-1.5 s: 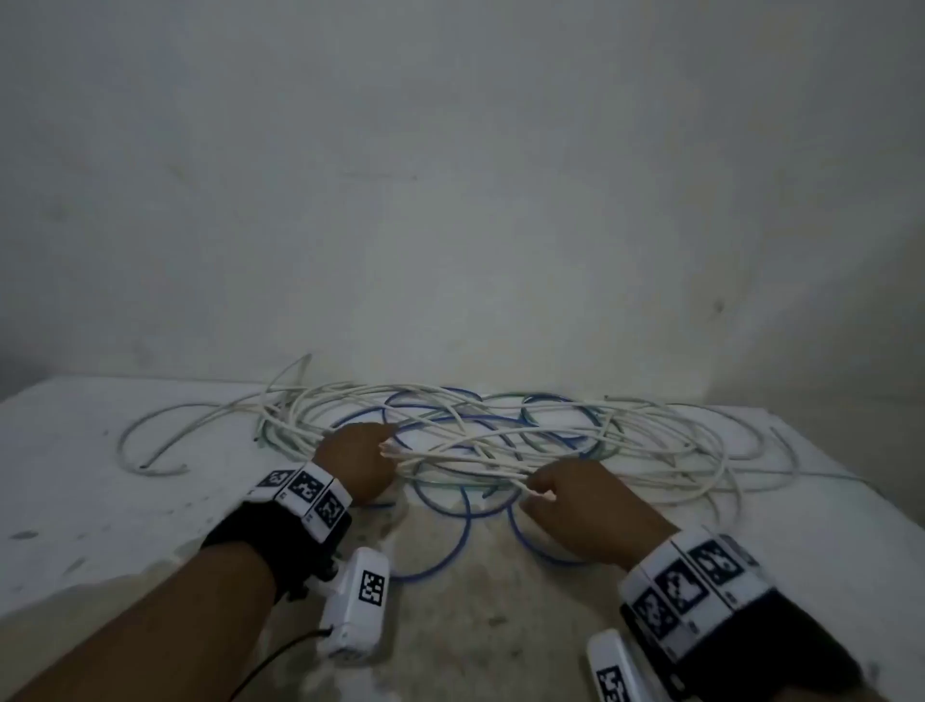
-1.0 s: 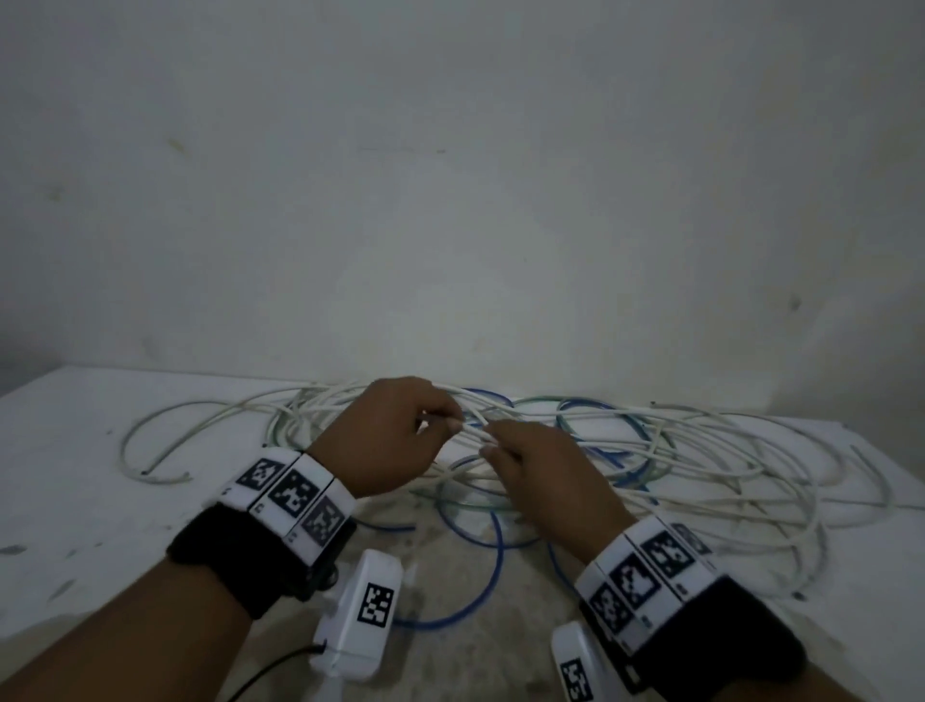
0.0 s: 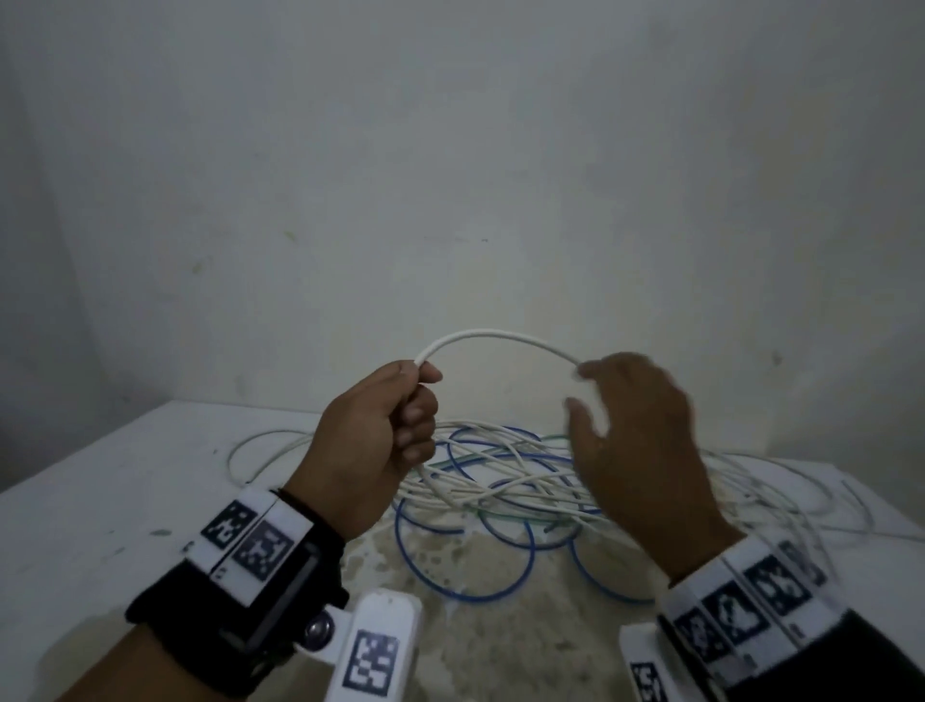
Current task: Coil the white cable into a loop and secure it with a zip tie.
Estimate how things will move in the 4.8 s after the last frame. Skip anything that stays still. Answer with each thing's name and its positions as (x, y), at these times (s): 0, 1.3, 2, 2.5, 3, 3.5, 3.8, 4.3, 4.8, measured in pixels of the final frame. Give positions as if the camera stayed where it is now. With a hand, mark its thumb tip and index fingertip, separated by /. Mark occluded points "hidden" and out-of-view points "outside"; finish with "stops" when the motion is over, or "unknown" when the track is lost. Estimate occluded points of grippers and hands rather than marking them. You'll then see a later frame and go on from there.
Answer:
white cable: (470, 336) (528, 514) (551, 515) (525, 519) (511, 519) (516, 489) (553, 465) (573, 478) (646, 478)
left hand: (408, 368)/(434, 380) (454, 427)/(477, 435) (494, 446)/(520, 442) (510, 446)/(529, 451) (499, 456)/(498, 466) (474, 440)/(491, 441) (532, 436)/(560, 439) (525, 441)/(541, 392) (600, 417)/(604, 433)
right hand: (572, 404)/(574, 385) (616, 450)/(573, 447) (590, 455)/(569, 442) (567, 451)/(553, 462) (574, 492)/(571, 488) (567, 456)/(552, 466) (536, 444)/(515, 473) (569, 449)/(546, 468) (677, 407)/(649, 442)

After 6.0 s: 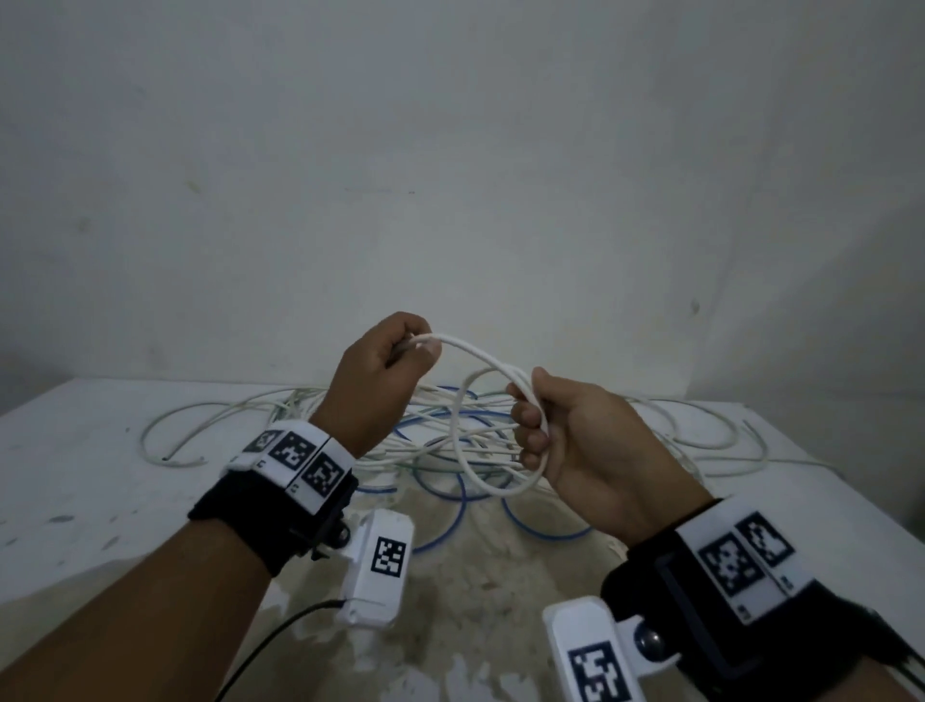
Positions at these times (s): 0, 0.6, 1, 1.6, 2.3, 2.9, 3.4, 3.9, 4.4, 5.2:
white cable: (496, 420) (514, 376) (652, 251) (530, 445) (480, 429) (469, 432) (460, 449) (480, 435) (440, 342) (382, 388)
left hand: (438, 338)/(433, 356) (434, 351)/(401, 388) (386, 312)/(381, 324) (488, 456)/(437, 450) (484, 374)/(467, 387) (456, 361)/(450, 376) (455, 387)/(451, 398) (468, 379)/(479, 415) (393, 308)/(405, 320) (336, 329)/(349, 347)
right hand: (531, 371)/(508, 394) (569, 325)/(557, 341) (763, 216)/(770, 222) (610, 349)/(602, 363) (478, 390)/(459, 416) (489, 367)/(452, 407) (485, 396)/(471, 443) (496, 368)/(497, 365) (413, 435)/(411, 468) (543, 401)/(525, 401)

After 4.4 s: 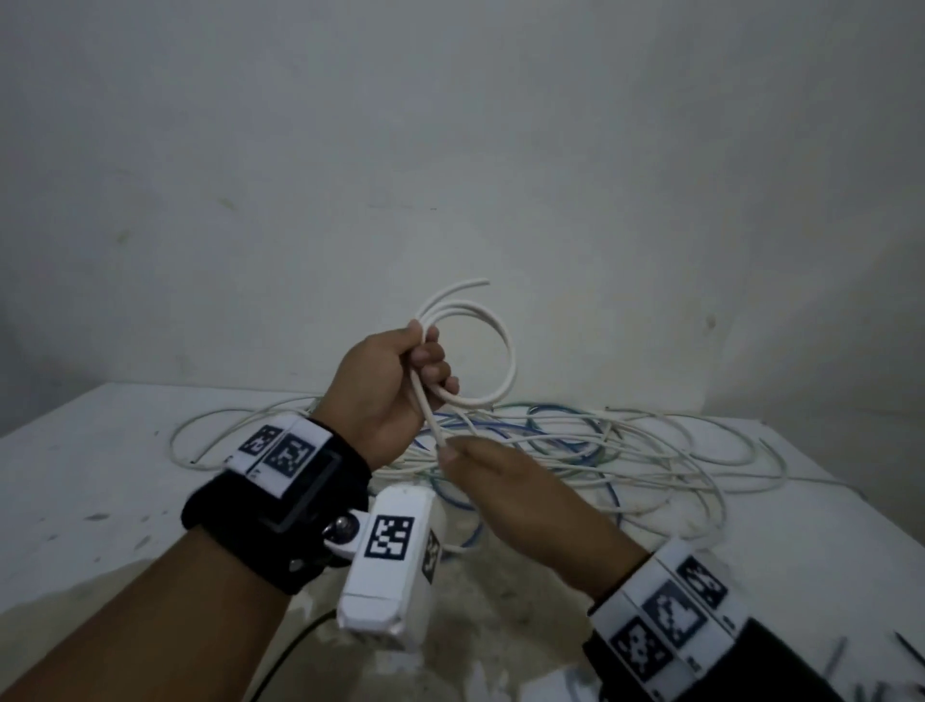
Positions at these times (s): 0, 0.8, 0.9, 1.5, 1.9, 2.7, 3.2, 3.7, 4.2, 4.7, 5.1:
white cable: (465, 355) (408, 397) (414, 417) (455, 474) (455, 484) (506, 493) (559, 538) (662, 619) (660, 618) (624, 589) (598, 574)
black zip tie: hidden hidden hidden hidden hidden hidden hidden outside outside outside (781, 582)
curved black zip tie: hidden hidden hidden hidden hidden hidden hidden hidden outside outside (813, 659)
left hand: (421, 322)/(433, 334) (367, 340)/(380, 358) (381, 355)/(392, 376) (431, 411)/(444, 438) (451, 403)/(465, 454) (484, 414)/(506, 437) (522, 459)/(527, 473) (638, 516)/(659, 528) (619, 534)/(633, 539) (578, 520)/(592, 526) (559, 505)/(580, 507)
right hand: (439, 444)/(435, 475) (563, 413)/(546, 413) (562, 388)/(562, 387) (508, 383)/(495, 378) (480, 411)/(457, 405) (522, 418)/(495, 418) (573, 458)/(547, 455) (673, 522)/(671, 534) (727, 539)/(723, 554) outside (760, 575)/(791, 606)

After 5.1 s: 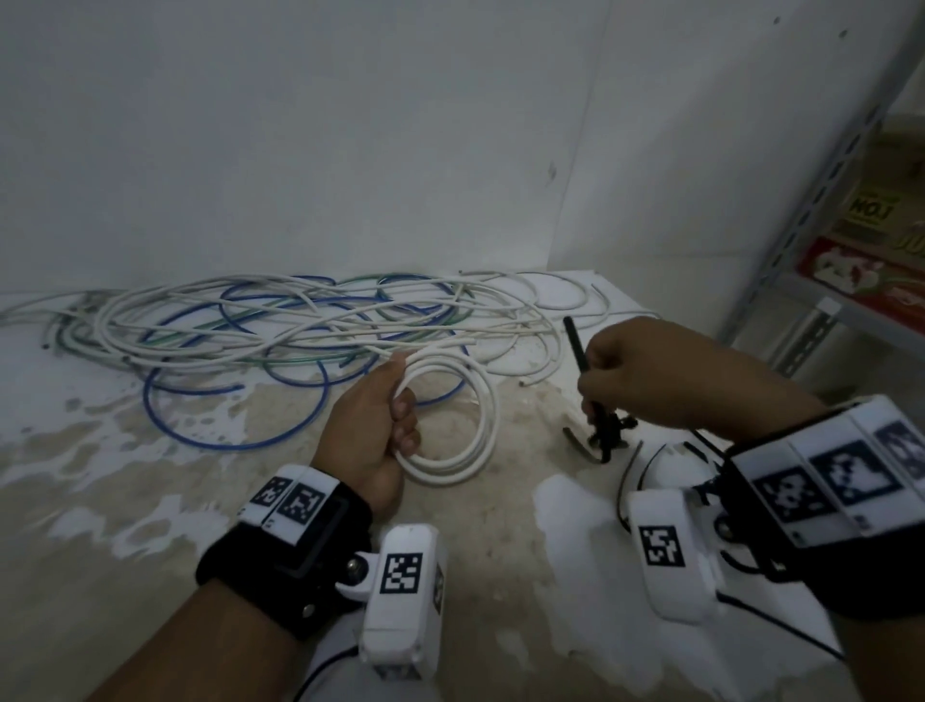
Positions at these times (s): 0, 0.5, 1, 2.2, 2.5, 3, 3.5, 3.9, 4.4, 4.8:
white cable: (441, 415) (435, 413) (445, 422) (316, 415) (305, 416) (251, 428) (273, 433) (283, 432) (291, 429) (291, 433)
black zip tie: (587, 376) (592, 329) (597, 328) (313, 390) (268, 376) (210, 377) (252, 379) (269, 371) (279, 377) (280, 381)
curved black zip tie: (607, 431) (482, 429) stops
black zip tie: hidden (609, 427) (607, 483) (607, 483) (607, 483) hidden hidden hidden hidden hidden
left hand: (397, 358)/(419, 356) (392, 357)/(411, 349) (400, 362)/(420, 358) (288, 348)/(294, 370) (263, 353)/(279, 377) (215, 358)/(227, 376) (250, 362)/(270, 340) (265, 365)/(293, 350) (274, 368)/(292, 343) (277, 374)/(305, 351)
right hand: (575, 380)/(597, 398) (598, 320)/(581, 343) (608, 322)/(579, 335) (325, 365)/(312, 384) (296, 369)/(267, 386) (241, 385)/(232, 389) (279, 363)/(265, 329) (295, 346)/(282, 313) (293, 348)/(275, 335) (302, 343)/(282, 349)

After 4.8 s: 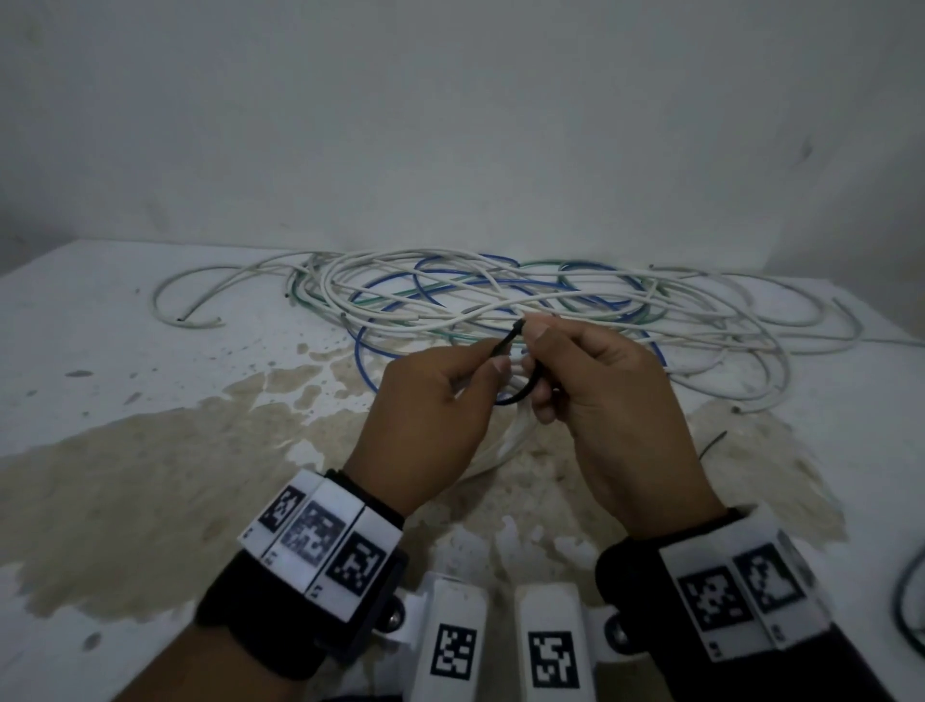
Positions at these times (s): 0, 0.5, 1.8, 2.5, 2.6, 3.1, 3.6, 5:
white cable: (506, 420) (507, 414) (508, 408) (521, 433) (513, 439) (516, 452) (514, 451) (459, 414)
black zip tie: (516, 365) (517, 356) (516, 338) (527, 351) (539, 339) (536, 348) (539, 345) (498, 314)
left hand: (500, 356)/(525, 334) (508, 359)/(524, 341) (512, 368)/(534, 380) (528, 368)/(536, 345) (529, 375)/(529, 362) (508, 377)/(511, 388) (498, 388)/(513, 366) (407, 349)/(423, 358)
right hand: (531, 326)/(513, 330) (524, 338)/(514, 328) (509, 356)/(506, 366) (526, 350)/(513, 351) (549, 327)/(540, 332) (537, 349)/(528, 360) (540, 344)/(524, 349) (516, 370)/(485, 342)

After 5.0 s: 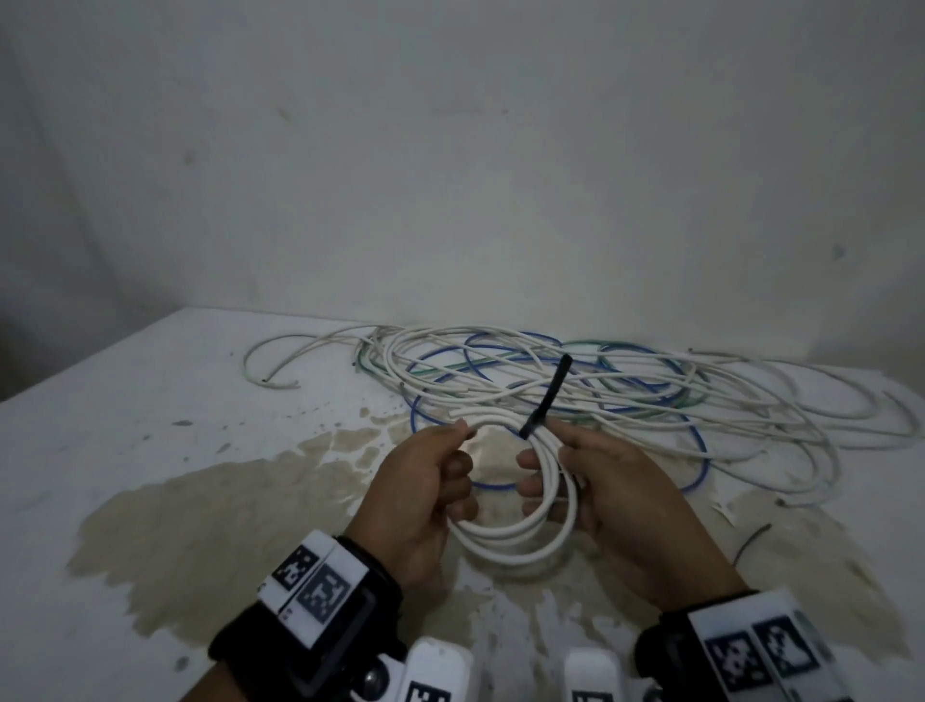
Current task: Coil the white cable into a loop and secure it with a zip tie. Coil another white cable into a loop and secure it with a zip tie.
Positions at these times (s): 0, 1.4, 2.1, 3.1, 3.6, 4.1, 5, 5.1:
white cable: (509, 486) (163, 366) (147, 362) (166, 349) stops
black zip tie: (545, 401) (206, 329) (182, 330) (190, 314) (208, 312) stops
left hand: (463, 423)/(476, 432) (154, 367)/(160, 376) (173, 384)/(140, 379) (192, 352)/(176, 356) (436, 393)/(438, 396) (440, 408)/(445, 400) (424, 354)/(437, 355) (399, 338)/(407, 341)
right hand: (558, 447)/(530, 420) (352, 398)/(341, 395) (367, 406)/(348, 407) (374, 392)/(361, 397) (525, 404)/(536, 435) (546, 384)/(531, 364) (509, 393)/(507, 403) (533, 415)/(550, 440)

